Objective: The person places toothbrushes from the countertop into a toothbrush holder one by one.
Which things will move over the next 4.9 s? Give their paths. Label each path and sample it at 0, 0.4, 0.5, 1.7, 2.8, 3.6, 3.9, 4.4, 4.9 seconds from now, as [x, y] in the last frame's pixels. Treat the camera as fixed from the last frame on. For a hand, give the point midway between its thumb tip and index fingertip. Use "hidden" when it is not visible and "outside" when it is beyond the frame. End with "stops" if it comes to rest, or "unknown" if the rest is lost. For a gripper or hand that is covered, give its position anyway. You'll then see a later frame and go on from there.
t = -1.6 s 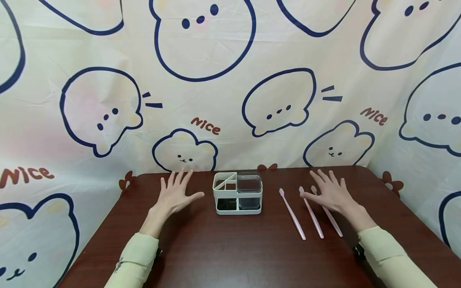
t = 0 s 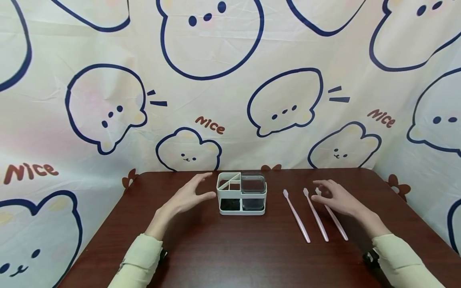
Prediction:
pink toothbrush: [332, 214] [332, 214] [332, 214] [332, 214] [332, 214] [333, 213] [333, 211] [330, 201] [320, 189]
left hand: [209, 184] [212, 184] [212, 184] [218, 183] stops
right hand: [309, 190] [312, 194] [312, 195] [317, 203] [316, 207] [318, 207] [318, 205] [316, 191] [308, 180]

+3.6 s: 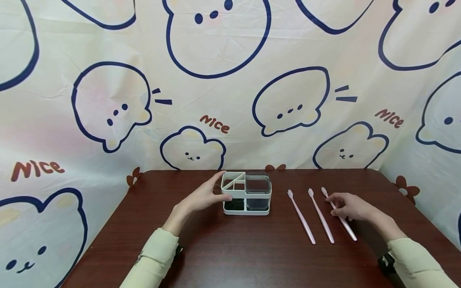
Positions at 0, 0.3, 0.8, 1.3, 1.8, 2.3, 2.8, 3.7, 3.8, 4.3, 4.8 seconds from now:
pink toothbrush: [339, 214] [339, 213] [336, 202] [326, 190] [317, 177] [305, 171] [288, 164] [265, 157] [263, 156] [252, 155] [247, 158]
right hand: [323, 208] [323, 206] [321, 192] [314, 181] [307, 169] [295, 163] [279, 156] [256, 149] [254, 149] [245, 149] [239, 153]

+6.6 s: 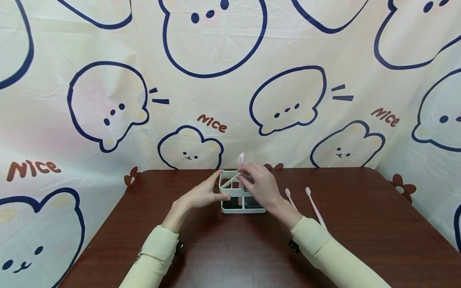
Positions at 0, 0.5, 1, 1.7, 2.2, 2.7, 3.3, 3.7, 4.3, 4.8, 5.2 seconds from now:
right hand: [233, 175] [233, 179] [233, 180] [244, 178] [256, 178] [264, 182] [277, 186] [285, 191] [293, 196] [302, 200] [305, 202]

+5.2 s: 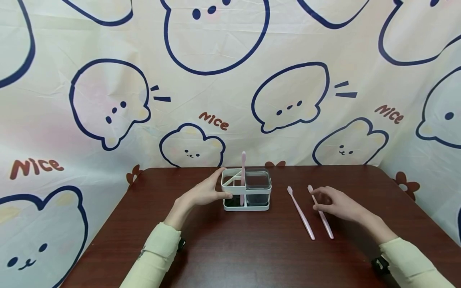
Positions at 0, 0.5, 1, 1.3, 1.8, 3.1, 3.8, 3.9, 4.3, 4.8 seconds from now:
pink toothbrush: [321, 212] [321, 212] [322, 211] [323, 211] [322, 205] [304, 185] [291, 175] [289, 174] [281, 166] [272, 159]
right hand: [308, 200] [307, 204] [308, 206] [309, 205] [309, 200] [293, 180] [280, 171] [278, 170] [271, 163] [263, 157]

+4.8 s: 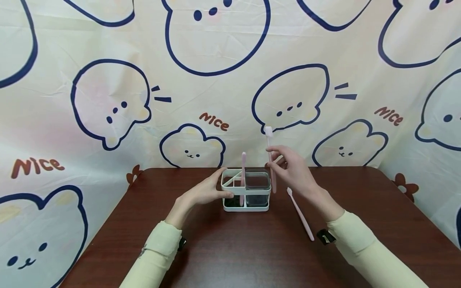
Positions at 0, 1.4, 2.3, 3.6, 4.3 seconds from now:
pink toothbrush: [272, 160] [248, 148] [241, 162] [237, 180] [238, 179]
right hand: [263, 157] [240, 147] [233, 160] [229, 177] [234, 177]

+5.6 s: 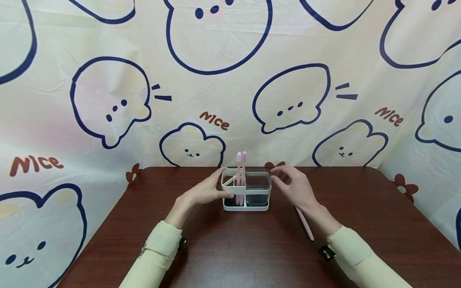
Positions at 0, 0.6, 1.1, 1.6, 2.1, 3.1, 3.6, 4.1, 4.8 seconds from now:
pink toothbrush: [300, 214] [300, 214] [300, 214] [300, 214] [300, 214] [300, 213] [298, 205] [295, 196] [286, 184]
right hand: [267, 175] [277, 185] [283, 195] [286, 203] [288, 207] [287, 208] [287, 199] [285, 189] [277, 177]

